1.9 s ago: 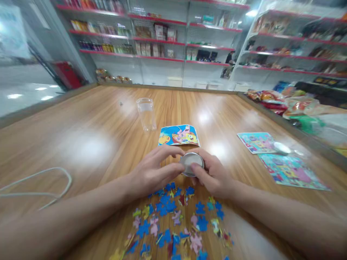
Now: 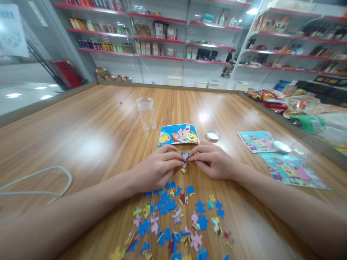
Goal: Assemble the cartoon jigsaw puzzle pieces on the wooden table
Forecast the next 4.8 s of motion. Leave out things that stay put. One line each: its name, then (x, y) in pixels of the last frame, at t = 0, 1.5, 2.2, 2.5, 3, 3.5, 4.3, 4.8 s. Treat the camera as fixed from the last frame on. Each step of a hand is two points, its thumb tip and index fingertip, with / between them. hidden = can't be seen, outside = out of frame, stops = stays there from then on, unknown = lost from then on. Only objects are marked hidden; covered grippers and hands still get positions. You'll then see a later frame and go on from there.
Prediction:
left hand: (175, 166)/(188, 166) (175, 166)/(187, 167) (175, 166)/(187, 168) (175, 166)/(186, 167) (166, 164)/(168, 178) (161, 164)/(152, 180) (161, 164)/(167, 173) (168, 163)/(180, 165)
right hand: (197, 161)/(189, 162) (205, 152)/(190, 153) (210, 152)/(194, 152) (211, 156)/(210, 163) (207, 175)/(206, 180) (206, 167)/(212, 174) (203, 166)/(203, 172) (200, 164)/(195, 167)

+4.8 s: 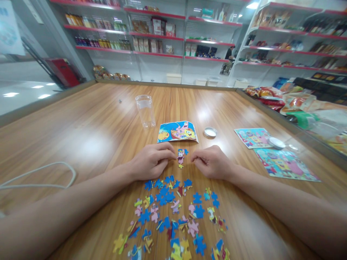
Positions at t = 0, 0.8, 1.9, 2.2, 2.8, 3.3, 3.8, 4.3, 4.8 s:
dark red puzzle piece with white stripe: (181, 191) (181, 191) (181, 191) (181, 191) (181, 191) (181, 191) (182, 191) (188, 192) (189, 190)
left hand: (167, 159)/(178, 161) (169, 161)/(181, 163) (170, 162)/(180, 162) (172, 164)/(182, 166) stops
right hand: (197, 160)/(193, 163) (191, 181)/(185, 173) (191, 180)/(187, 175) (192, 183)/(188, 177) (195, 173)/(190, 173) (196, 177)/(190, 178) (186, 190)/(181, 188) (188, 190)/(183, 186) (189, 186)/(183, 183)

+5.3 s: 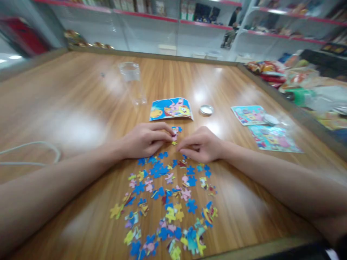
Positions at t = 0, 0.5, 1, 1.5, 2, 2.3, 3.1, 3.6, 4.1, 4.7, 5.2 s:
red and yellow puzzle piece: (212, 190) (212, 190) (218, 180) (213, 165) (212, 165) (218, 151) (186, 137) (184, 136) (181, 137) stops
plain blue puzzle piece: (208, 171) (208, 171) (207, 163) (207, 156) stops
right hand: (184, 153)/(180, 152) (195, 174)/(205, 162) (222, 188)/(222, 172) (217, 177)/(219, 161) (214, 168)/(226, 153) (219, 153)/(227, 139) (190, 134)/(187, 133) (188, 138)/(184, 136) (186, 139)/(184, 135) (186, 141)/(183, 135) (189, 142)/(179, 139)

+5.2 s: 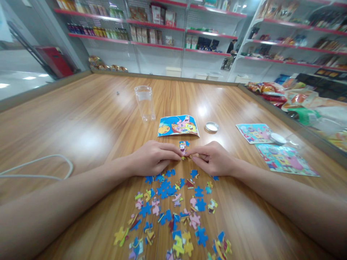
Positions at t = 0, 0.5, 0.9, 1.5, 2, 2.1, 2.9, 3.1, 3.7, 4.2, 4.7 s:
left hand: (171, 159)/(183, 161) (172, 159)/(183, 162) (169, 157)/(186, 156) (169, 154)/(184, 155) (168, 155)/(183, 158) (168, 155)/(183, 158) (169, 155)/(183, 157) (170, 155)/(183, 158) (169, 153)/(181, 156) (180, 159)/(183, 152) (181, 160)/(184, 150)
right hand: (195, 159)/(185, 155) (197, 159)/(188, 158) (198, 155)/(189, 143) (194, 153)/(188, 145) (191, 154)/(189, 147) (190, 155)/(189, 145) (187, 161)/(189, 147) stops

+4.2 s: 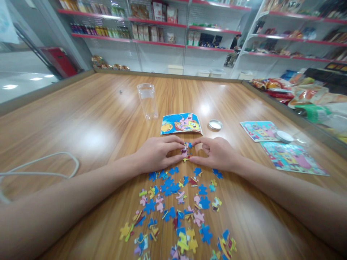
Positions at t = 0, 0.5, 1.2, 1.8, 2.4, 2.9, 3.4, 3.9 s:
right hand: (190, 158)/(194, 146) (190, 158)/(194, 146) (190, 158)/(194, 146) (190, 158)/(194, 146) (190, 158)/(194, 146) (198, 150)/(197, 148) (200, 153)/(199, 153) (200, 157)/(198, 158)

